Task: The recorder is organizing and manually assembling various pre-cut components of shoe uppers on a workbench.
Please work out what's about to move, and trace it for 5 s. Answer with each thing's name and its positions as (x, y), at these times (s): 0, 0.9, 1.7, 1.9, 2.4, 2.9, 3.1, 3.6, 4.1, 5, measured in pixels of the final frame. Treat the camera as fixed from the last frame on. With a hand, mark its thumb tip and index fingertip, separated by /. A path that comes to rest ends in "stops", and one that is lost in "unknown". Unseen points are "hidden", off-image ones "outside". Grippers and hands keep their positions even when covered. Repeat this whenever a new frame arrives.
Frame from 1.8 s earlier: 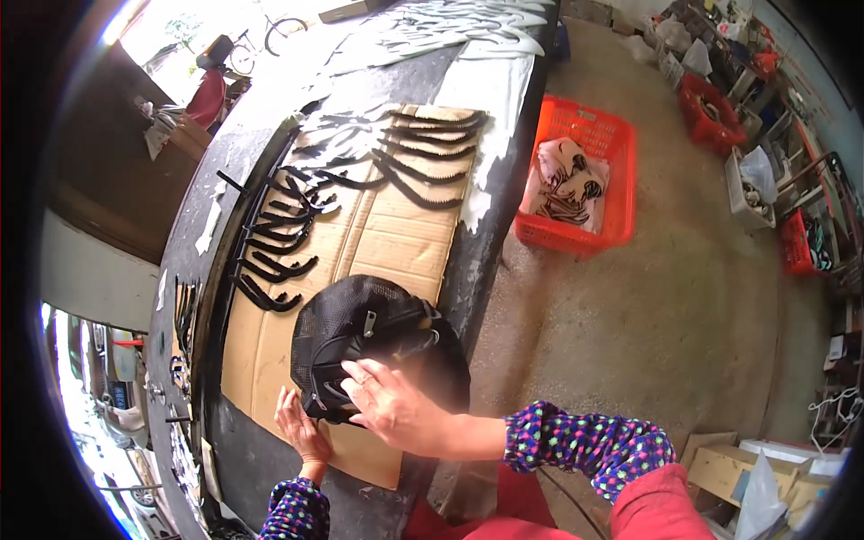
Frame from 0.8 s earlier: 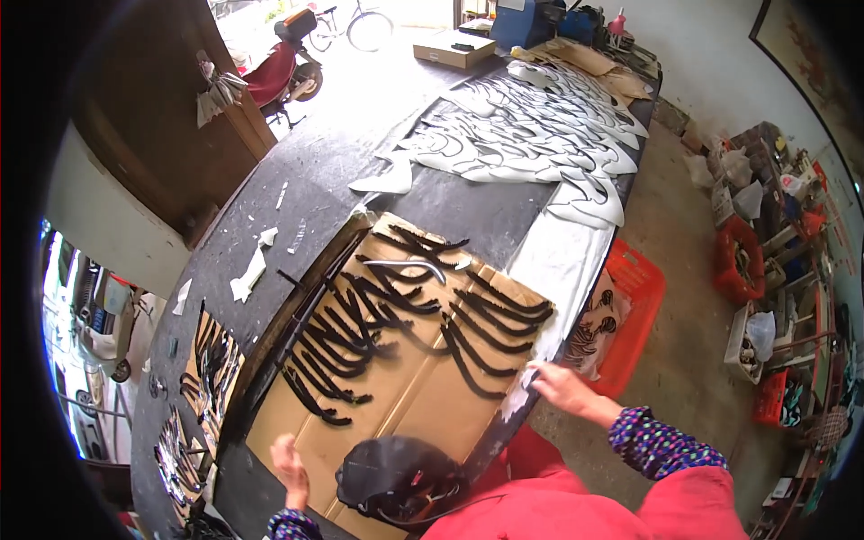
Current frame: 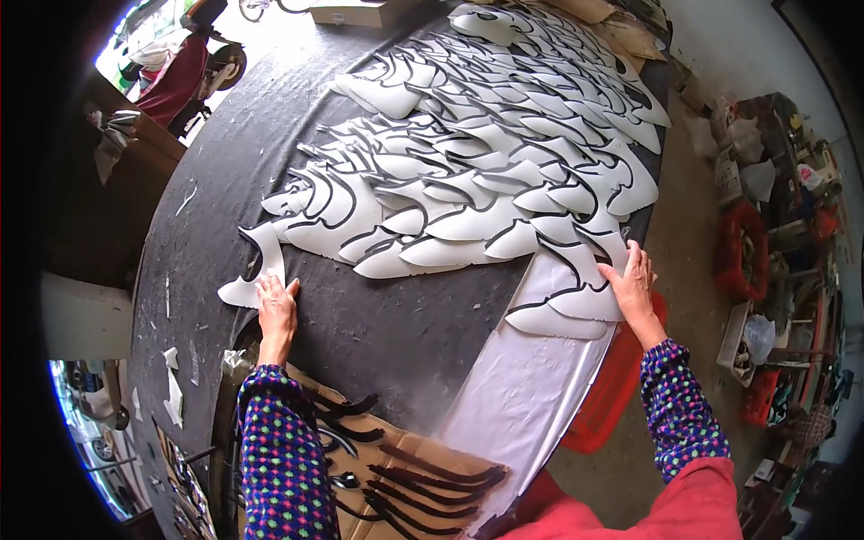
white shoe upper with black trim: (259, 270) (370, 149) (312, 203) (304, 226) hidden hidden hidden hidden hidden hidden
white shoe upper with black trim: (598, 286) (529, 188) (416, 173) (402, 158) (418, 135) (403, 173) hidden hidden hidden hidden
stack of white shoe uppers: (378, 223) (378, 223) (378, 223) (361, 217) (352, 212) (363, 200) (359, 189) (349, 170) (350, 170) (357, 198)
left hand: (295, 281)/(269, 271) (372, 174)/(360, 165) (330, 204)/(328, 209) (315, 223)/(313, 219) (317, 205)/(330, 197) (322, 187)/(329, 186) (298, 199)/(318, 188) (312, 207)/(321, 197) (331, 202)/(335, 216) (357, 214)/(368, 199)
right hand: (602, 267)/(631, 243) (536, 136)/(534, 132) (439, 191)/(440, 153) (425, 168)/(418, 134) (448, 154)/(436, 118) (423, 270)/(407, 218) (434, 234)/(410, 195) (434, 175)/(420, 133) (417, 196)/(411, 145) (426, 246)/(407, 214)

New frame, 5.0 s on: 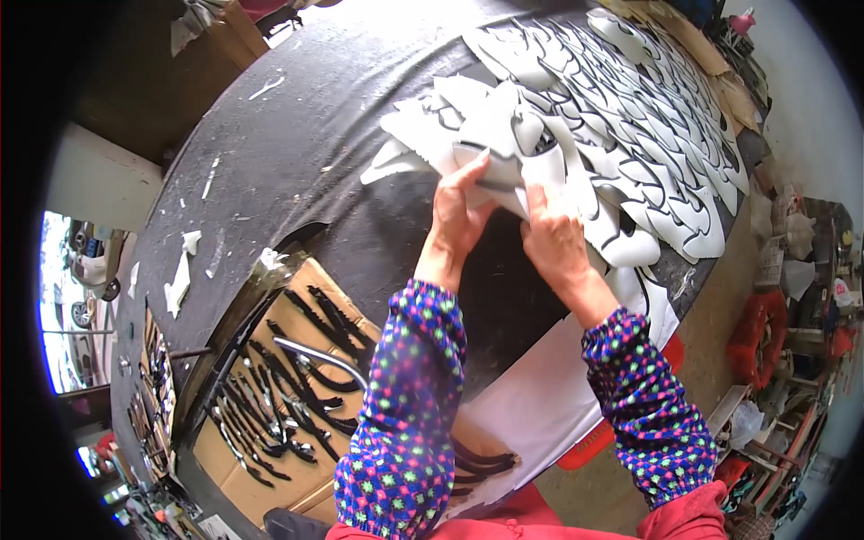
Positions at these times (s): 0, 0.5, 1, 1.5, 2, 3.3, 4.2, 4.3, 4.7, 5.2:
stack of white shoe uppers: (486, 142) (370, 272) hidden hidden outside (265, 525) outside stops
white shoe upper with black reverse: hidden hidden hidden hidden hidden (160, 496) outside outside outside outside
left hand: (475, 158)/(487, 148) (396, 326)/(417, 305) unknown
right hand: (525, 216)/(521, 177) (500, 353)/(477, 310) unknown

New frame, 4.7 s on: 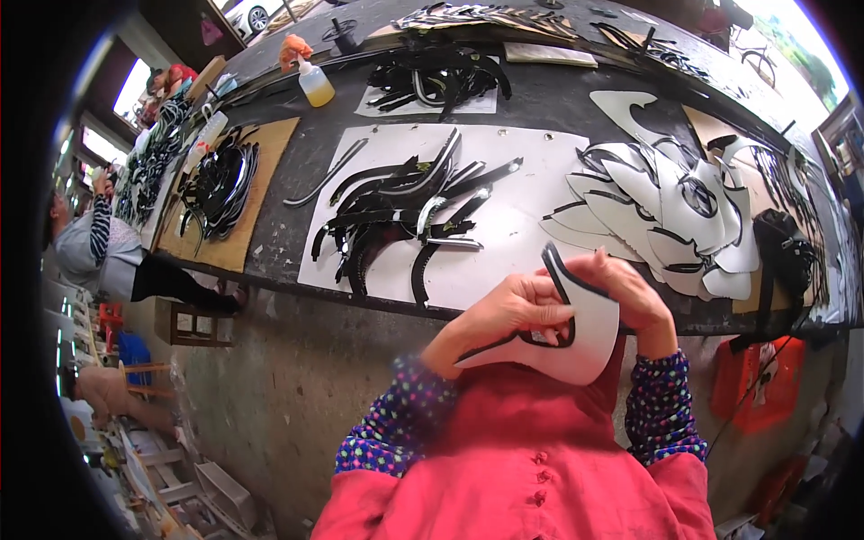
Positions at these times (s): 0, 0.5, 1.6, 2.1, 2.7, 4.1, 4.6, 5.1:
white shoe upper with black reverse: (574, 331) (662, 310) (600, 200) (597, 205) (568, 208) (574, 223) (581, 228) (658, 164)
curved black trim strip: hidden hidden (416, 253) (419, 251) (431, 253) (455, 253) (430, 248) (432, 257)
left hand: (569, 305)/(576, 310) (516, 270)/(523, 252) (483, 276)/(500, 254) (491, 255)/(496, 246) (440, 241)/(442, 228) (445, 265)/(435, 258) (476, 274)/(489, 260) (477, 273)/(488, 258)
right hand: (596, 250)/(554, 274) (709, 267)/(690, 260) (571, 238)/(568, 234) (556, 258)/(561, 244) (508, 255)/(512, 244) (561, 275)/(563, 254) (557, 309)/(562, 291) (615, 190)/(617, 178)

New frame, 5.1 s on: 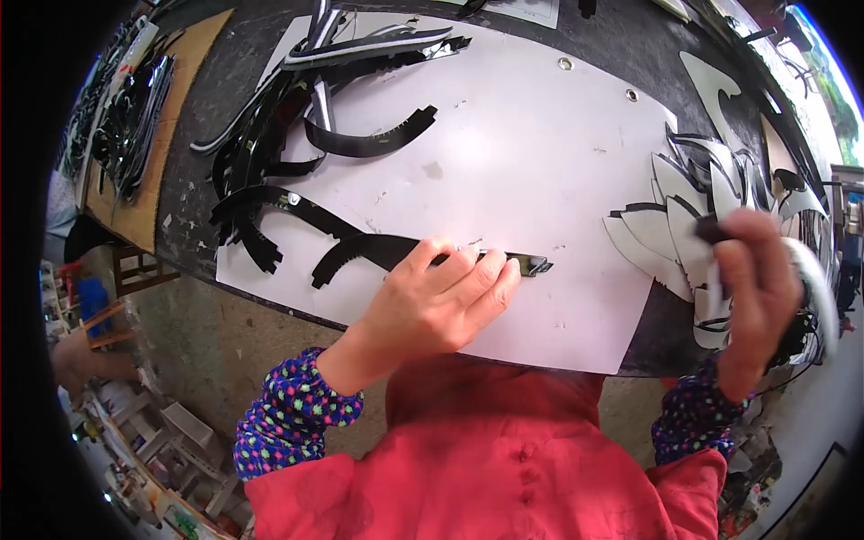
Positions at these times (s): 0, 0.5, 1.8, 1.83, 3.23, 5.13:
white shoe upper with black reverse: (797, 270) (642, 219) (636, 210) (637, 211) (640, 211) (652, 228)
curved black trim strip: (412, 251) (423, 268) (428, 269) (428, 269) (433, 273) (428, 262)
left hand: (480, 285)/(503, 268) (480, 292)/(506, 275) (475, 295)/(502, 280) (475, 295)/(502, 280) (483, 291)/(502, 281) (474, 314)/(487, 294)
right hand: (728, 254)/(734, 235) (571, 288)/(581, 282) (564, 278)/(575, 274) (564, 278)/(575, 274) (563, 280)/(580, 275) (555, 178)/(548, 136)

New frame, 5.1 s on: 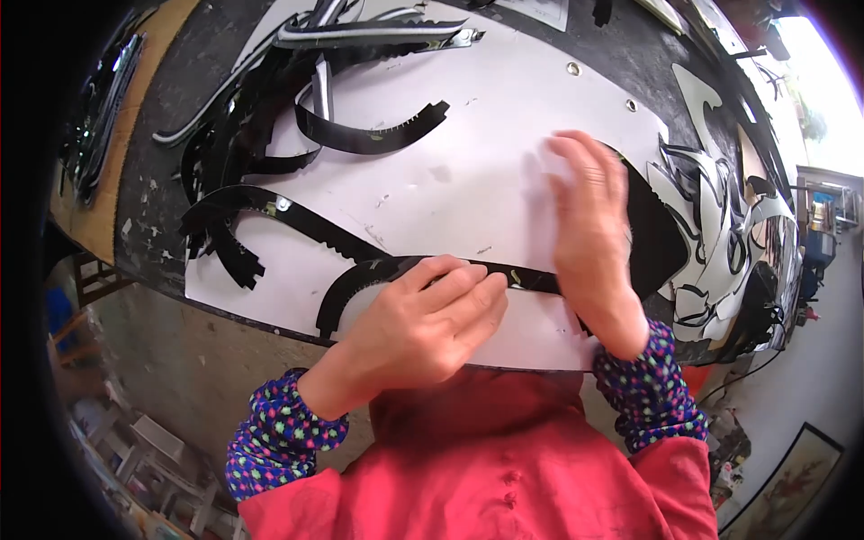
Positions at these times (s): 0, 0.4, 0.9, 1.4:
white shoe upper with black reverse: (651, 236) (637, 213) stops
left hand: (475, 319)/(488, 299) (481, 319)/(485, 319) (486, 318)/(501, 310) (479, 309)/(515, 289)
right hand: (557, 183)/(556, 142) (563, 293)/(572, 274) (559, 290)/(567, 276) (567, 273)/(570, 259)

